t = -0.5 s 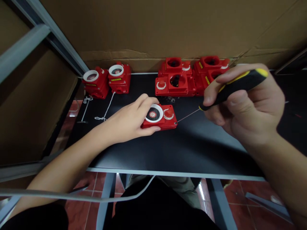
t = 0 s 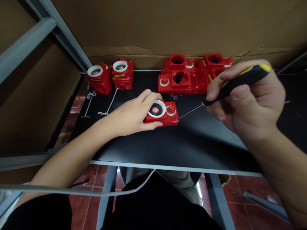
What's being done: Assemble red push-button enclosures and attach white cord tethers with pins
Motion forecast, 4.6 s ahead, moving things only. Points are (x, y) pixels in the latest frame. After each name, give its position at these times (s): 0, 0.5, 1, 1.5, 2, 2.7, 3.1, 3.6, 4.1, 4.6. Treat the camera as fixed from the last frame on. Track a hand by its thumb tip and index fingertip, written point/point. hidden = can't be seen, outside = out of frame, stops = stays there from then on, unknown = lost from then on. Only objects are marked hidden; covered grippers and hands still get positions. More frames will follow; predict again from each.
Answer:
black and yellow screwdriver: (231, 85) (232, 86) (234, 84) (235, 85) (228, 86) (234, 105) (225, 89) (226, 92) (230, 97) (234, 104)
right hand: (229, 90)/(224, 81) (233, 91)/(224, 84) (230, 92)/(223, 83) (229, 93)/(221, 86) (216, 104)/(243, 58) (248, 119)/(245, 91) (202, 102)/(225, 80) (239, 97)/(222, 92) (229, 109)/(233, 94) (226, 134)/(245, 98)

